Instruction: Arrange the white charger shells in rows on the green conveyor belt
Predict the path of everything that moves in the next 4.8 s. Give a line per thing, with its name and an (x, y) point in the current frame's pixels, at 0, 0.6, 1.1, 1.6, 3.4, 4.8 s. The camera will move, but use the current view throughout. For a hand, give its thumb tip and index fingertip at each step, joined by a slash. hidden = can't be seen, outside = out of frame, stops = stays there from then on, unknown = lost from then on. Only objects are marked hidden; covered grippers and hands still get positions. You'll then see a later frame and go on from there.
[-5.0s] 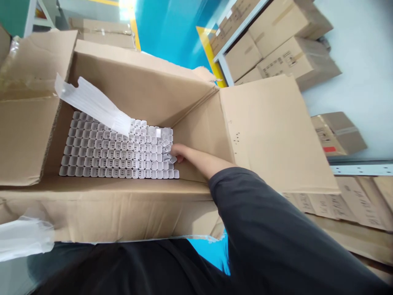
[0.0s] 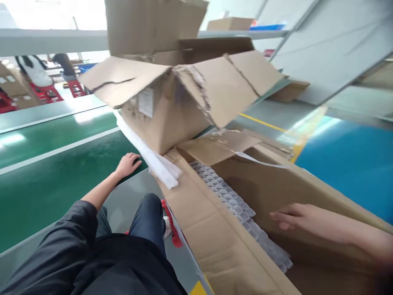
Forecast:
row of white charger shells: hidden hidden hidden (156, 111) (79, 164) (39, 187)
left hand: (141, 162)/(141, 158) (113, 161)/(116, 153) unknown

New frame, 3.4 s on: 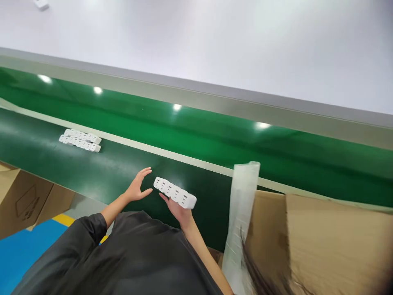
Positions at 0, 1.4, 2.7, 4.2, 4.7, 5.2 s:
row of white charger shells: (175, 193) (133, 155) (125, 148) (123, 145) stops
row of white charger shells: hidden hidden hidden (357, 227) outside (217, 229)
left hand: (153, 189)/(152, 171) (129, 158)/(132, 147) (126, 152)/(124, 135) outside outside (179, 215)/(183, 187)
right hand: (155, 203)/(149, 198) (145, 157)/(144, 154) (140, 160)/(144, 147) (337, 224)/(372, 215) outside (222, 217)/(206, 196)

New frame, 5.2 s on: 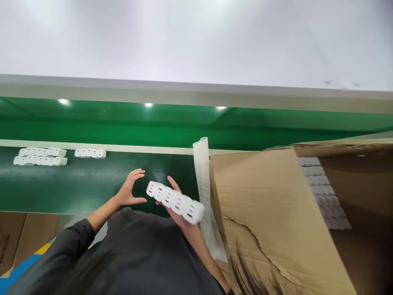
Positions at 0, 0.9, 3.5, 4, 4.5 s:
row of white charger shells: (175, 202) (128, 173) (115, 152) stops
row of white charger shells: hidden hidden (288, 179) outside (185, 221)
left hand: (147, 201)/(145, 175) (127, 176)/(127, 167) (262, 249)/(305, 250) (258, 244)/(295, 234) (167, 230)/(178, 197)
right hand: (175, 190)/(165, 177) (136, 171)/(134, 167) (257, 180)/(276, 166) outside (168, 201)/(164, 179)

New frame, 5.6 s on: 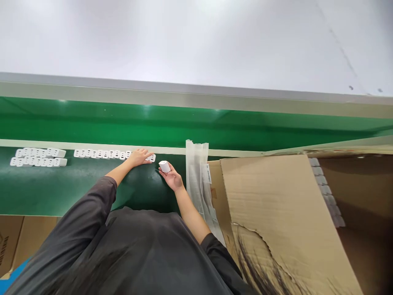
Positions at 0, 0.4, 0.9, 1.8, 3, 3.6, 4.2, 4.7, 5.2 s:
row of white charger shells: hidden hidden hidden hidden (243, 189) outside (189, 218) (122, 183) (88, 165)
left hand: (151, 162)/(153, 154) (147, 160)/(149, 152) (146, 158)/(148, 150) (299, 276)/(386, 289) (238, 231)/(301, 268) (296, 263)/(351, 243) (184, 239)/(198, 210) (123, 186)/(121, 176) (93, 168)/(91, 161)
right hand: (167, 170)/(166, 162) (158, 159)/(157, 153) (154, 159)/(155, 149) outside (238, 198)/(249, 178) outside (165, 196)/(161, 179) (138, 188)/(136, 182) (125, 184)/(123, 178)

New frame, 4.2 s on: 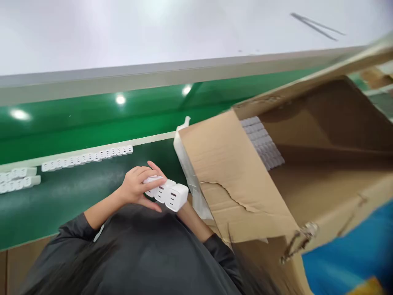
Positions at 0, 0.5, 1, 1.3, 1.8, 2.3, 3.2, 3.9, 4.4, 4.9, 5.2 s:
row of white charger shells: (165, 192) (105, 184) (66, 178) (64, 179) (67, 178) (66, 171) stops
row of white charger shells: hidden hidden hidden hidden hidden hidden hidden (242, 141) (234, 142) (231, 238) (151, 186)
left hand: (160, 210)/(166, 180) (107, 187)/(103, 178) (73, 179)/(69, 174) (70, 182)/(54, 178) (74, 180)/(48, 183) (67, 181)/(52, 181) (230, 202)/(259, 200) (236, 193)/(271, 184) (231, 194)/(253, 185) (191, 197)/(194, 166) (149, 199)/(148, 171)
right hand: (142, 181)/(138, 168) (121, 184)/(118, 180) (109, 185)/(106, 180) (92, 181)/(89, 175) (83, 181)/(84, 174) (85, 179)/(83, 174) (221, 248)/(213, 238) (241, 143)/(243, 134) (239, 142)/(241, 125) (206, 198)/(200, 177) (148, 177)/(140, 170)

